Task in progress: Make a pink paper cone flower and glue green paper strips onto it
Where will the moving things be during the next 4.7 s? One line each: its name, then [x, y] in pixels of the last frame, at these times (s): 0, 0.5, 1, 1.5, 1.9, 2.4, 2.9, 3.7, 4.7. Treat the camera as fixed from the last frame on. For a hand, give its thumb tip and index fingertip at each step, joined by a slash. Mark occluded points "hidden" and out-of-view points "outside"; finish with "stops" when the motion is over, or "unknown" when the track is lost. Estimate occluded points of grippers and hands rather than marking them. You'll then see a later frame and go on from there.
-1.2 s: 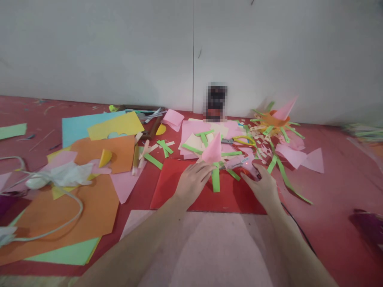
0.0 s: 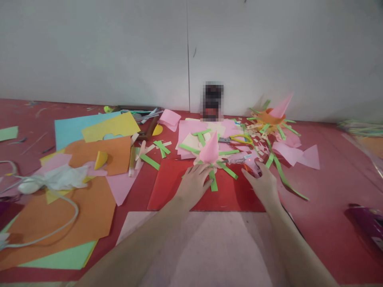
small hot glue gun: [248, 161] [248, 161] [248, 162] [248, 161] [248, 161] [248, 161] [248, 162] [248, 161] [267, 154]
left hand: [211, 179]/[214, 171] [211, 180]/[212, 174] [210, 179]/[213, 169] [210, 179]/[212, 173] [210, 179]/[213, 168] [209, 179]/[211, 170] [209, 179]/[211, 174] [209, 179]/[211, 167] [210, 126]/[211, 125]
right hand: [244, 169]/[252, 161] [244, 169]/[252, 161] [244, 169]/[252, 161] [244, 169]/[252, 161] [244, 169]/[252, 161] [243, 170]/[252, 162] [244, 169]/[252, 161] [243, 169]/[251, 161] [259, 160]/[263, 158]

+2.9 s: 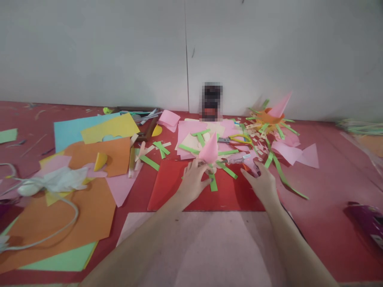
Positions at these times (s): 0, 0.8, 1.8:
small hot glue gun: [247, 161] [247, 160] [266, 153]
left hand: [209, 179]/[211, 174] [208, 179]/[211, 167] [209, 126]/[210, 125]
right hand: [243, 169]/[251, 161] [243, 169]/[250, 161] [258, 159]/[262, 158]

